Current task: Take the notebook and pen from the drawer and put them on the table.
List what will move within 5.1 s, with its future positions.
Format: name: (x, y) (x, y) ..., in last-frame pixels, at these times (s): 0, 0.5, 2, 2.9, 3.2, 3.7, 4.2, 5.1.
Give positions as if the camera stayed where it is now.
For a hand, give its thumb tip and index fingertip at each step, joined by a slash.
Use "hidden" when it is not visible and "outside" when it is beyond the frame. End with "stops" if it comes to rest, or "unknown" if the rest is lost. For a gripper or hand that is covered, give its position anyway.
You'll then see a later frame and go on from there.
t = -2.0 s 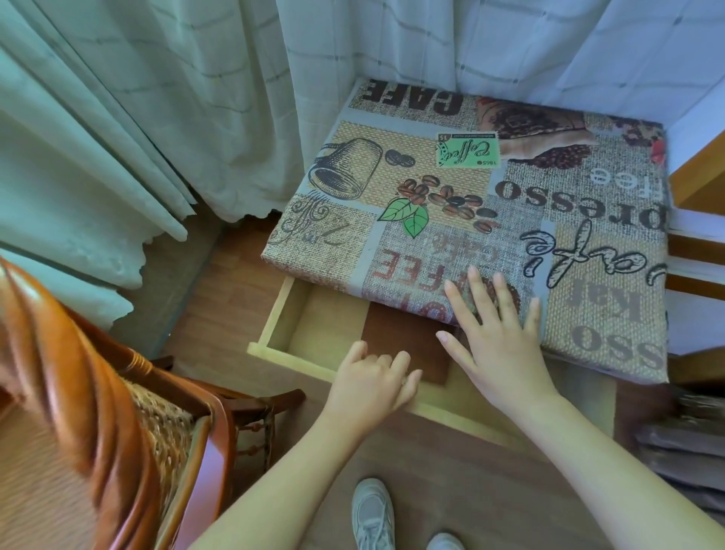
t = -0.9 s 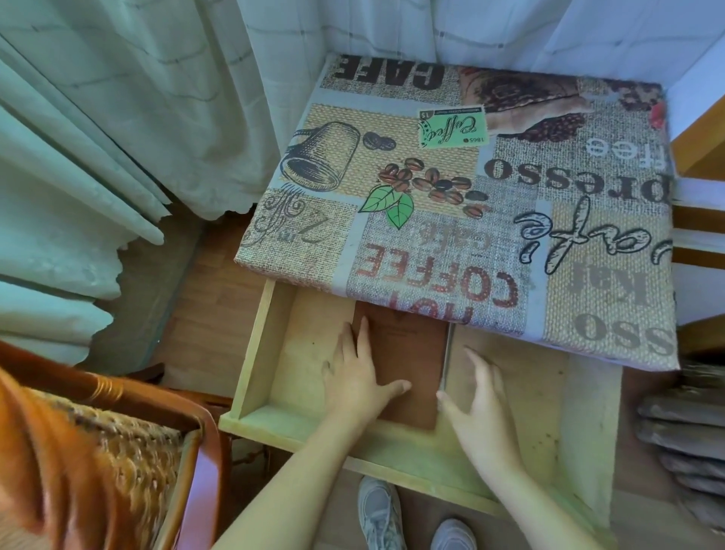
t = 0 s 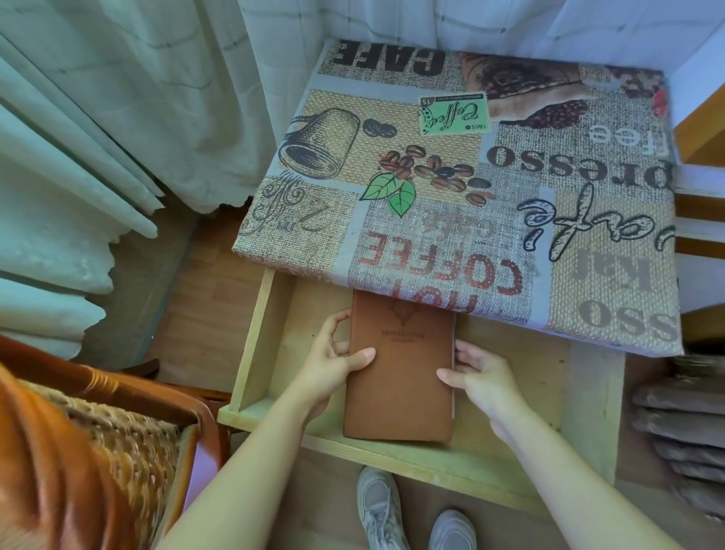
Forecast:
wooden drawer: (464, 425) (464, 425) (464, 425) (464, 425) (429, 429) (429, 415) (444, 348) (447, 325)
brown notebook: (401, 365) (384, 389) (463, 215) stops
pale translucent pen: (454, 361) (445, 373) (521, 223) (526, 215) stops
left hand: (374, 354)/(357, 315) (354, 374)/(339, 329) (432, 204)/(406, 163) (459, 423)/(430, 341) (429, 491)/(424, 381) (429, 459)/(430, 376) (437, 347)/(449, 264) (457, 289)/(458, 265)
right hand: (438, 376)/(451, 341) (434, 395)/(437, 351) (508, 222)/(534, 180) (440, 327)/(442, 265) (437, 338)/(443, 272) (429, 342)/(445, 291) (455, 328)/(472, 277) (486, 327)/(478, 277)

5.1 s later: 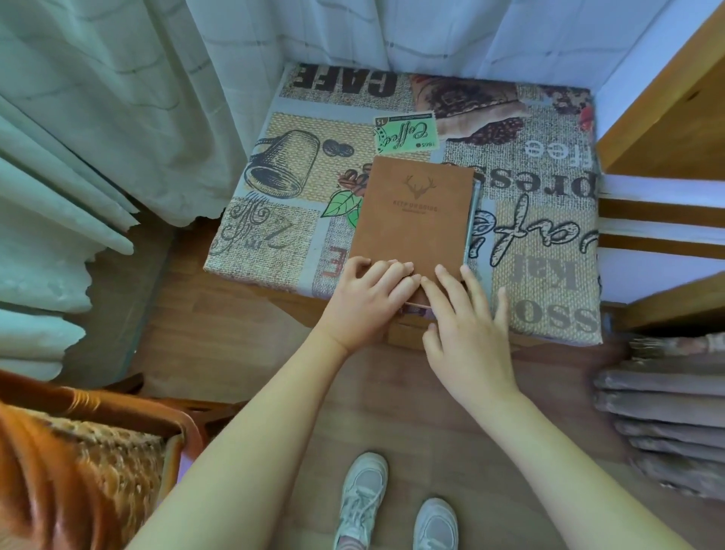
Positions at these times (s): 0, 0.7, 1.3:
left hand: (411, 295)/(410, 274) (372, 223)/(356, 168) (374, 229)/(372, 171)
right hand: (436, 329)/(428, 284) (457, 234)/(488, 210) (452, 239)/(468, 217)

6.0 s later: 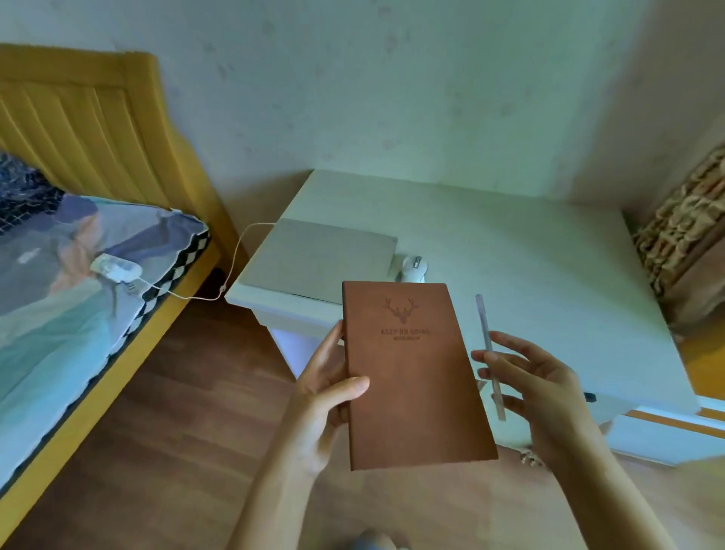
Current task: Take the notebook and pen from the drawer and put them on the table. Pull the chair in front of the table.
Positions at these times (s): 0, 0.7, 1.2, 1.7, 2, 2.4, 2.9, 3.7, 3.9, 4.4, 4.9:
brown notebook: (412, 372) (476, 268) (484, 280) stops
pale translucent pen: (489, 356) (518, 289) (524, 297) (521, 301) (516, 295) (516, 295) (516, 295) hidden hidden hidden hidden
left hand: (372, 379)/(357, 318) (454, 270)/(448, 245) (465, 280)/(455, 261) (477, 291)/(476, 267) (475, 295)/(470, 277) (479, 282)/(477, 262) (488, 228)/(491, 223) (541, 345)/(550, 342) (642, 466)/(660, 462) outside unknown
right hand: (487, 355)/(487, 334) (514, 278)/(519, 274) (525, 293)/(527, 289) (527, 295)/(521, 288) (520, 296)/(517, 287) (534, 258)/(534, 242) (536, 242)/(541, 232) (598, 434)/(610, 422) outside unknown

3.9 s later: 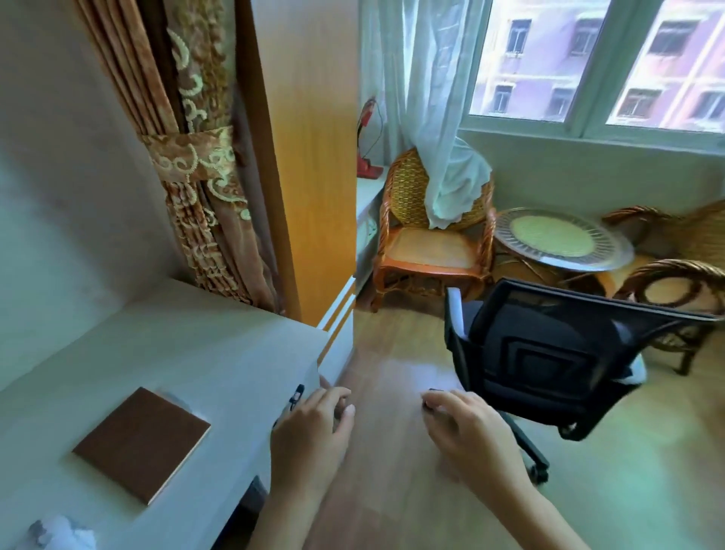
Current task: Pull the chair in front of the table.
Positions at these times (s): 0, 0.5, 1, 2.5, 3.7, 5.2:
black office chair: (555, 354) (555, 354) (555, 354) (565, 394) (472, 536) outside
left hand: (351, 414)/(351, 402) (553, 401)/(549, 389) (578, 313)/(576, 299) (608, 356)/(588, 355) outside outside
right hand: (427, 418)/(422, 404) (636, 415)/(628, 397) (651, 337)/(651, 324) (660, 365)/(656, 361) outside/(580, 545) outside

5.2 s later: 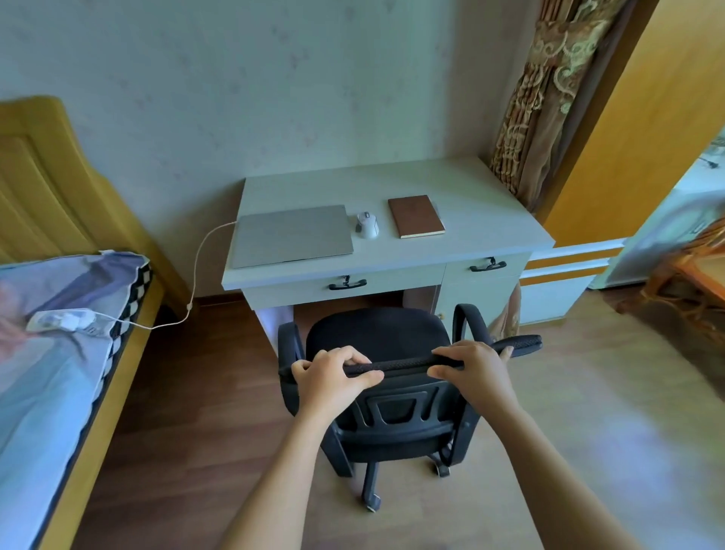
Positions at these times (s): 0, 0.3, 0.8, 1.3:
black office chair: (387, 388) (376, 367) (361, 352) (357, 359)
left hand: (383, 365)/(368, 364) (364, 342)/(352, 342) (346, 328)/(335, 327) (345, 330)/(332, 328)
right hand: (430, 359)/(434, 346) (408, 336)/(413, 324) (392, 324)/(396, 315) (386, 317)/(390, 313)

